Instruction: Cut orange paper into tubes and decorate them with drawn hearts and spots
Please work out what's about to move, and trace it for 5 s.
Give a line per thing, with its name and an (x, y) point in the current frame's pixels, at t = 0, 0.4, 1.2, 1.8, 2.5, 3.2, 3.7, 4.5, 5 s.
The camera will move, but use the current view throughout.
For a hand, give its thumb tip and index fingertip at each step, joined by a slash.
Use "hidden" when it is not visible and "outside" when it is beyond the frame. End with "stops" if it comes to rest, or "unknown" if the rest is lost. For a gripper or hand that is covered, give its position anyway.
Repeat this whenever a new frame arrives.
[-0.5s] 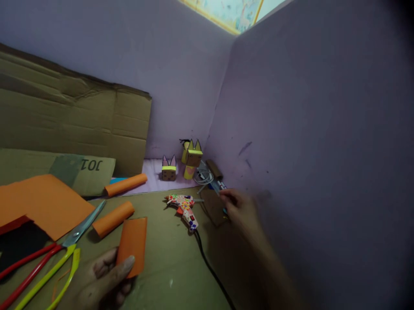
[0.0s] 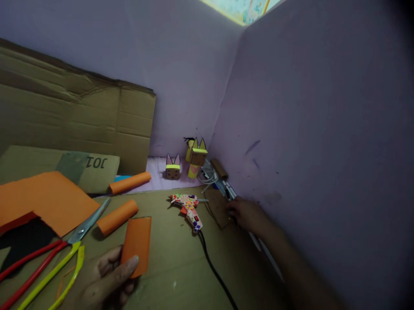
orange paper-covered cardboard tube: (137, 246) (137, 246) (141, 247) (134, 247) (139, 247) (136, 260) (135, 260) (134, 262) (132, 263)
blue paper heart: hidden hidden (158, 242) (134, 246) (144, 247) (140, 251) hidden hidden hidden
right hand: (233, 212)/(226, 210) (232, 214)/(231, 210) (162, 247)/(164, 256) (142, 245)/(131, 253) (133, 248)/(142, 241) (126, 257)/(134, 249) (136, 270)/(128, 262) (138, 272)/(128, 260) (134, 277)/(126, 256)

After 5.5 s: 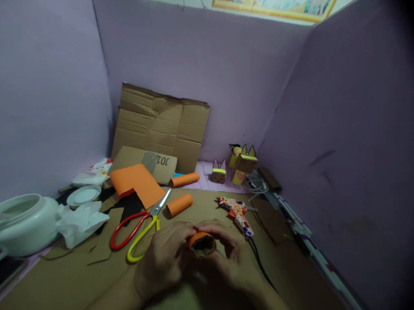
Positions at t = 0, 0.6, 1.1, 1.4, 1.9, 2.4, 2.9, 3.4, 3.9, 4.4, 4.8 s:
orange paper-covered cardboard tube: (202, 243) (199, 249) (200, 241) (199, 237) (202, 240) (198, 235) (200, 234) (195, 237) (198, 239) (198, 243) (201, 246)
left hand: (190, 244)/(201, 235) (191, 248)/(200, 237) (193, 247)/(199, 235) (196, 244)/(198, 233) (186, 248)/(201, 235) (198, 241)/(199, 228) (199, 228)/(202, 221) (201, 233)/(202, 229) (207, 248)/(205, 237) (207, 247)/(205, 241) (207, 250)/(202, 248)
right hand: (202, 251)/(197, 232) (201, 252)/(196, 237) (200, 255)/(197, 233) (202, 254)/(198, 233) (202, 256)/(199, 232) (200, 244)/(196, 230) (205, 231)/(198, 226) (202, 233)/(210, 235) (198, 237)/(210, 239) (198, 241)/(197, 229) (198, 247)/(203, 237)

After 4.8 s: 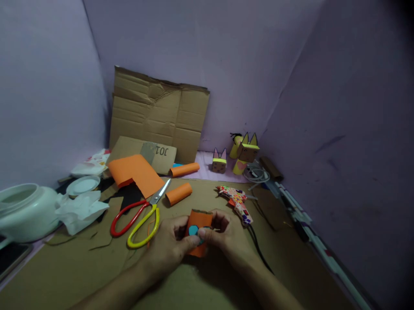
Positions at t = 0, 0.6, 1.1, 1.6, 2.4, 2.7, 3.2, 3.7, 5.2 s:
orange paper-covered cardboard tube: (199, 232) (196, 231) (195, 227) (196, 239) (196, 228) (197, 226) (193, 225) (200, 227) (200, 237)
blue paper heart: (197, 233) (197, 232) (197, 228) (196, 240) (195, 229) (195, 231) (186, 221) (192, 229) (197, 234)
left hand: (204, 236)/(200, 235) (204, 236)/(202, 230) (205, 234)/(203, 224) (206, 245)/(208, 237) (203, 234)/(200, 218) (203, 238)/(205, 221) (198, 227)/(200, 223) (205, 233)/(203, 220) (207, 245)/(203, 235)
right hand: (196, 233)/(201, 224) (196, 232)/(195, 226) (199, 233)/(199, 209) (199, 239)/(207, 235) (208, 233)/(214, 234) (206, 227)/(202, 222) (206, 228)/(203, 205) (201, 227)/(198, 221) (195, 233)/(201, 224)

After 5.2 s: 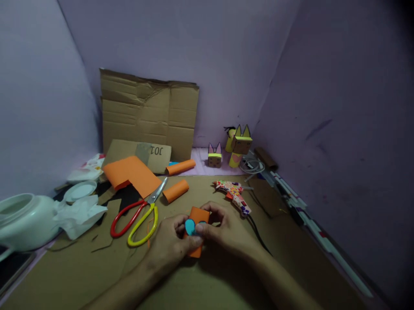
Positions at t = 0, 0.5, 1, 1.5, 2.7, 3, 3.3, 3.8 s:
orange paper-covered cardboard tube: (197, 231) (200, 228) (198, 235) (197, 241) (194, 230) (189, 225) stops
blue paper heart: (193, 228) (201, 225) (199, 232) (197, 236) (195, 225) (192, 221) stops
left hand: (204, 237)/(200, 228) (206, 229)/(209, 229) (203, 235)/(197, 234) (204, 241)/(194, 248) (201, 231)/(201, 237) (199, 226)/(195, 229) stops
right hand: (191, 227)/(198, 218) (198, 221)/(204, 219) (196, 230)/(202, 224) (195, 232)/(199, 228) (190, 220)/(199, 217) (192, 216)/(203, 219) (190, 217)/(205, 225) (191, 218)/(205, 227)

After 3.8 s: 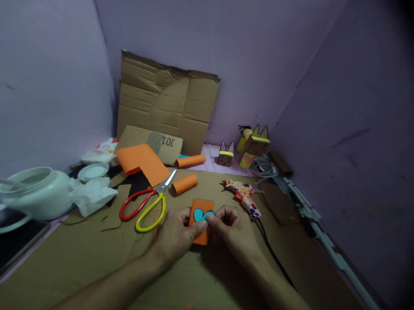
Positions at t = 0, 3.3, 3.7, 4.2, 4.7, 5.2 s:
orange paper-covered cardboard tube: (201, 221) hidden hidden hidden (188, 200) (182, 197)
blue paper heart: (204, 217) hidden hidden hidden (184, 196) (178, 190)
white and purple marker: hidden (320, 235) (321, 239) (335, 265) (261, 261) (191, 257)
white marker cap: hidden hidden (307, 220) (309, 222) (179, 239) (182, 230)
right hand: (203, 213)/(215, 223) (334, 248)/(326, 252) (334, 253)/(327, 256) (355, 300)/(347, 307) unknown

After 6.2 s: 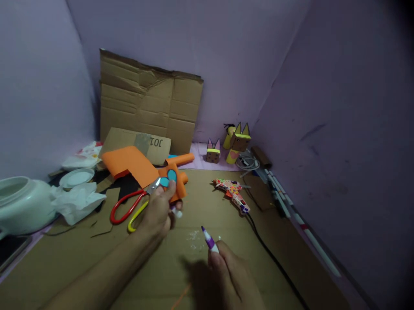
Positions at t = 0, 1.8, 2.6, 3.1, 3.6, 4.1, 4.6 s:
orange paper-covered cardboard tube: (173, 183) (201, 223) (200, 220) (201, 220) (201, 220) (206, 227) (206, 231)
blue paper heart: (168, 179) (203, 218) (203, 216) (203, 216) (202, 217) (206, 223) (205, 229)
white and purple marker: (213, 247) (226, 218) (232, 216) (230, 216) (230, 217) stops
white marker cap: (177, 213) (206, 197) stops
left hand: (178, 174)/(171, 185) (213, 219)/(211, 234) (210, 218)/(204, 228) (211, 216)/(203, 228) (213, 217)/(202, 230) (212, 226)/(204, 237) (211, 225)/(205, 239)
right hand: (209, 252)/(206, 273) (210, 205)/(206, 216) (206, 212)/(211, 221) (206, 213)/(211, 226) (204, 214)/(213, 225) (204, 217)/(205, 221) (205, 219)/(207, 226)

